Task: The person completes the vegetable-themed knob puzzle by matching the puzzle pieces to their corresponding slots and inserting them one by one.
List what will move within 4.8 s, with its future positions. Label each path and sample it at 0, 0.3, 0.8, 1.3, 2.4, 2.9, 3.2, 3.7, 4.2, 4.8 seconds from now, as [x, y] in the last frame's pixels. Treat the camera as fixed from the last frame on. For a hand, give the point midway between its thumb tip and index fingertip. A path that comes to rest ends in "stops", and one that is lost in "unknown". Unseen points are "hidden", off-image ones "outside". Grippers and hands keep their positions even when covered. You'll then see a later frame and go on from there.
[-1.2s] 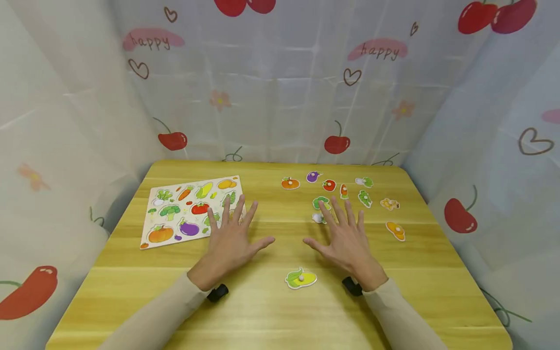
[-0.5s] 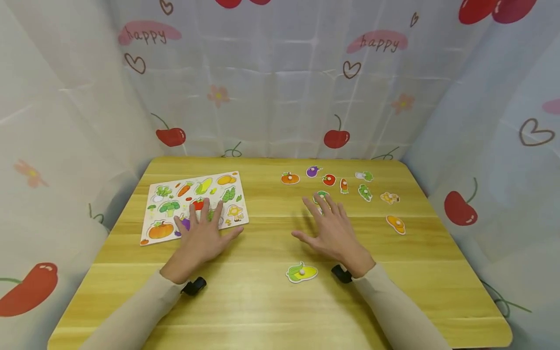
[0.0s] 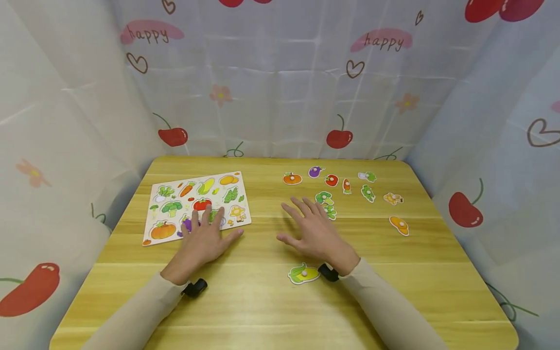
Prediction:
vegetable puzzle board: [197, 207] [200, 207] [212, 210] [228, 213] [263, 219] [268, 217] stops
right hand: [283, 221] [272, 228] [261, 236] [275, 242] [309, 248] [313, 246] [319, 232] [329, 213] stops

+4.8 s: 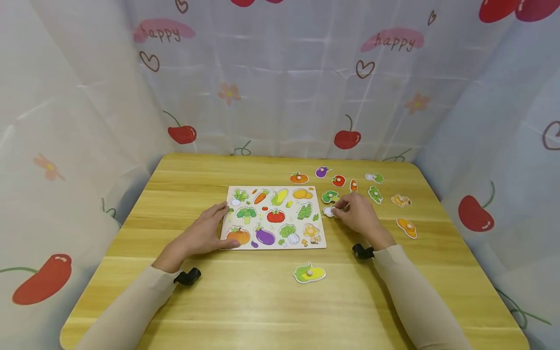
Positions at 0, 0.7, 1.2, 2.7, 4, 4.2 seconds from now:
white radish puzzle piece: [331, 210] [323, 199] [299, 198] [240, 197] stops
right hand: [336, 211] [327, 199] [302, 197] [243, 197] [244, 197] [251, 196]

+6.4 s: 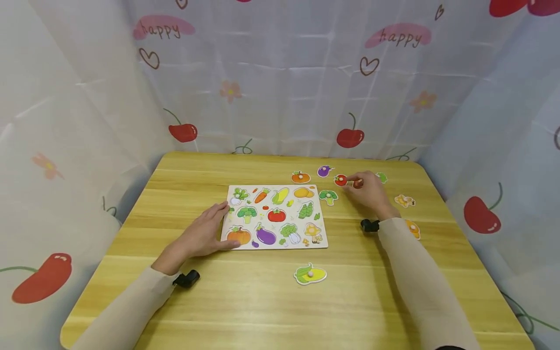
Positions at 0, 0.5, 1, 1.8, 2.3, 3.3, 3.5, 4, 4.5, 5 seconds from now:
carrot puzzle piece: [357, 185] [356, 189] [352, 190] [349, 193] [346, 193] [312, 190] [304, 190] [283, 192] [263, 197] [259, 198]
right hand: [347, 184] [357, 186] [355, 190] [351, 194] [348, 193] [315, 187] [307, 187] [286, 189] [267, 194] [261, 197]

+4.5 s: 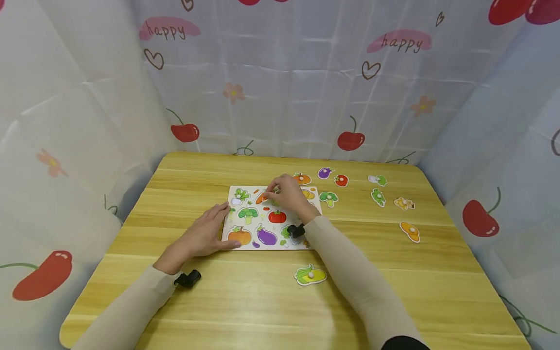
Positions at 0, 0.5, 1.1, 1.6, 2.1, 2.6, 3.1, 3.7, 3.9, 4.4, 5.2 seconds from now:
right hand: [268, 195] [262, 198] [263, 197] [262, 197] [263, 198] [270, 196] [283, 202] [297, 225] [301, 236] [307, 261] [310, 273]

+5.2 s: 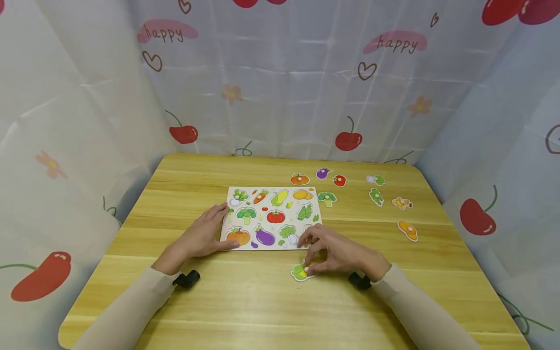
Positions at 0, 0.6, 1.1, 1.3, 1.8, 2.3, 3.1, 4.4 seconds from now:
corn puzzle piece: [305, 272] [305, 267] [303, 254] [303, 246] [303, 233] [301, 213] [287, 199] [280, 199]
right hand: [309, 272] [308, 266] [309, 252] [308, 246] [308, 232] [305, 213] [292, 198] [282, 198]

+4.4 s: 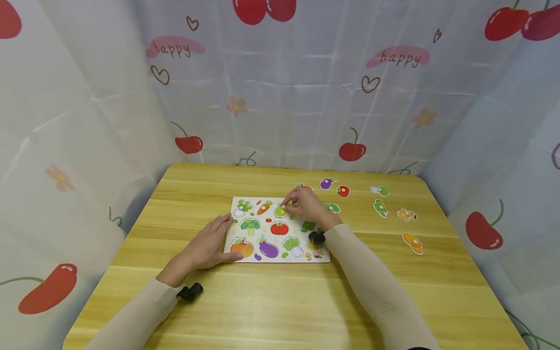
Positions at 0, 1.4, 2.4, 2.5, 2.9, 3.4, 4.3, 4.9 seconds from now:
right hand: [285, 208] [286, 209] [298, 208] [299, 208] [306, 208] [317, 209] [360, 218] [393, 230]

